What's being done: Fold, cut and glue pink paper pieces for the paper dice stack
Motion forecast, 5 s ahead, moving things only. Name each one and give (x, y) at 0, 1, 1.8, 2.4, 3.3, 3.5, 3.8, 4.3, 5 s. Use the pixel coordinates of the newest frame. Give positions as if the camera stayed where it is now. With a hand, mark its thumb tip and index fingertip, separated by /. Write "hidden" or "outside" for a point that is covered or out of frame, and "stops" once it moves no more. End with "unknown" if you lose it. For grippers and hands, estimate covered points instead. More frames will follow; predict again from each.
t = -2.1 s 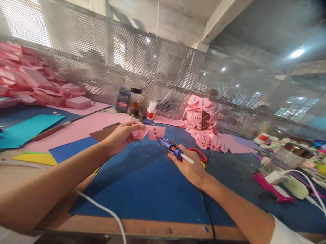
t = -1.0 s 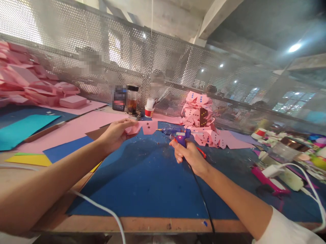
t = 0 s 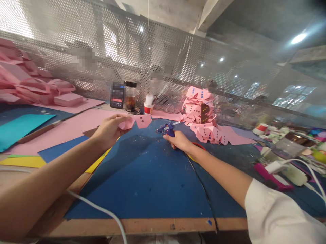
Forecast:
pink paper strip with dots: (135, 121) hidden (145, 128) stops
blue hot glue gun: (168, 130) (178, 130) (171, 144) (170, 148) stops
right hand: (162, 136)/(168, 139) (174, 137)/(174, 143) (170, 152)/(172, 147) (174, 153)/(171, 148) stops

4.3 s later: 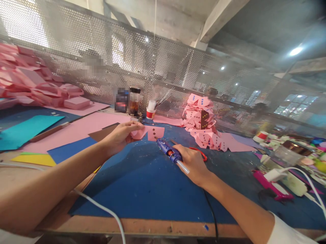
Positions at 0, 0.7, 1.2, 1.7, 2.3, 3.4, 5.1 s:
pink paper strip with dots: (148, 132) (147, 131) (148, 131) (148, 132) (147, 131) (148, 131) (166, 147)
blue hot glue gun: (170, 151) (169, 152) (170, 152) (169, 151) (169, 152) (177, 144) (189, 132)
left hand: (146, 127)/(143, 129) (145, 127)/(141, 128) (146, 127)/(142, 128) (146, 128)/(142, 129) (146, 127)/(141, 128) (147, 127)/(142, 128) (156, 140)/(153, 140)
right hand: (175, 156)/(171, 151) (174, 156)/(171, 152) (173, 156)/(171, 153) (174, 156)/(171, 152) (173, 156)/(171, 153) (174, 151)/(175, 147) (180, 141)/(181, 142)

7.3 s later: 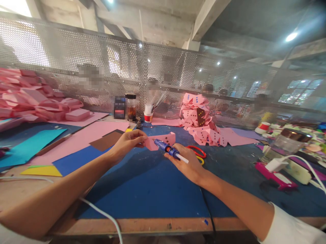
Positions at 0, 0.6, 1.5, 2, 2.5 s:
blue hot glue gun: (167, 148) (167, 148) (167, 148) (171, 142) (173, 137)
right hand: (166, 155)/(173, 156) (166, 155)/(173, 156) (167, 154)/(173, 156) (167, 150)/(169, 153) (171, 144)/(170, 152)

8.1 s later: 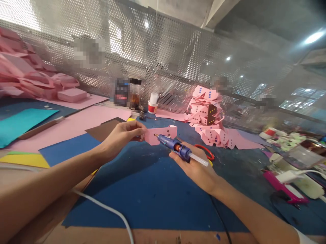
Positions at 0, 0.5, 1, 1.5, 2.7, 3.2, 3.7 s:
right hand: (172, 154)/(174, 153) (174, 156)/(176, 154) (175, 156)/(176, 154) (175, 158)/(176, 155) (173, 159)/(178, 159) stops

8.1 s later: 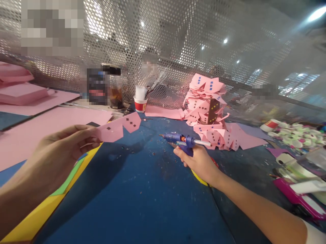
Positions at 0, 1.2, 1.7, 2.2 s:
blue hot glue gun: (181, 141) (166, 173) stops
right hand: (175, 149)/(178, 154) (161, 187)/(166, 180) (166, 184)/(168, 179) (168, 182)/(168, 179)

